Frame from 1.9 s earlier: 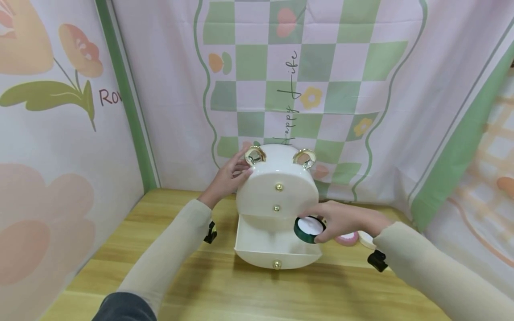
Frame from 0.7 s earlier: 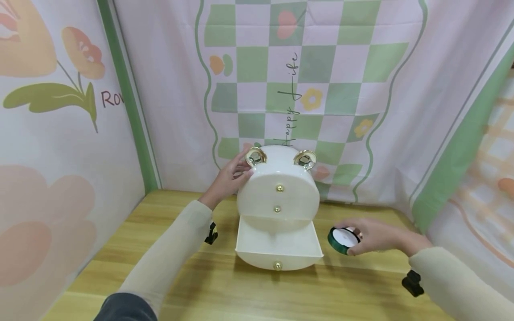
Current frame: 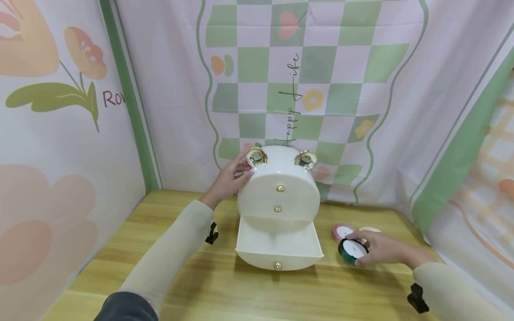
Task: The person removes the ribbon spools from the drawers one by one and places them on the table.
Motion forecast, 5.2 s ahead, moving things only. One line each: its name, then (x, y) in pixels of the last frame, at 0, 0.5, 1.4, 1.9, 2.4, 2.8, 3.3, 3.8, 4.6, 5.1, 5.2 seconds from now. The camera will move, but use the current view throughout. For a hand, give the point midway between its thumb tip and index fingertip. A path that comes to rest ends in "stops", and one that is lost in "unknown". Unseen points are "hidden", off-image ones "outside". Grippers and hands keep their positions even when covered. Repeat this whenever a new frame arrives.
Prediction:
dark green ribbon spool: (353, 251) (353, 254) (355, 260) stops
right hand: (361, 251) (361, 253) (362, 259) (364, 256) (361, 249) (353, 243) (340, 239) (323, 243) (300, 261) (294, 269) (292, 270)

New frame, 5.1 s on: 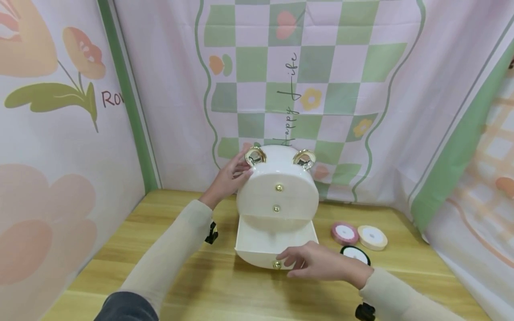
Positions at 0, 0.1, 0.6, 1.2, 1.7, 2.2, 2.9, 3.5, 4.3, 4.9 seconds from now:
white organizer drawer with gold knob: (278, 248) (278, 248) (278, 248) (279, 246) (278, 244) (277, 242) (276, 236) (276, 231) (274, 227) (275, 226)
right hand: (293, 268) (291, 269) (286, 271) (287, 266) (285, 262) (285, 259) (284, 250) (283, 240) (282, 232) (282, 232)

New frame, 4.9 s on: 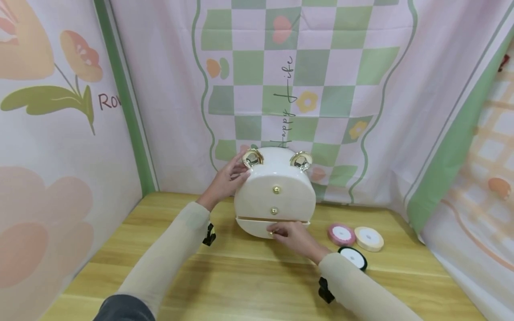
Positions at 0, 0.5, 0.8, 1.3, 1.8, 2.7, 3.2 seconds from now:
right hand: (280, 234) (280, 232) (280, 231) (280, 230) (279, 230) (291, 228) (302, 226)

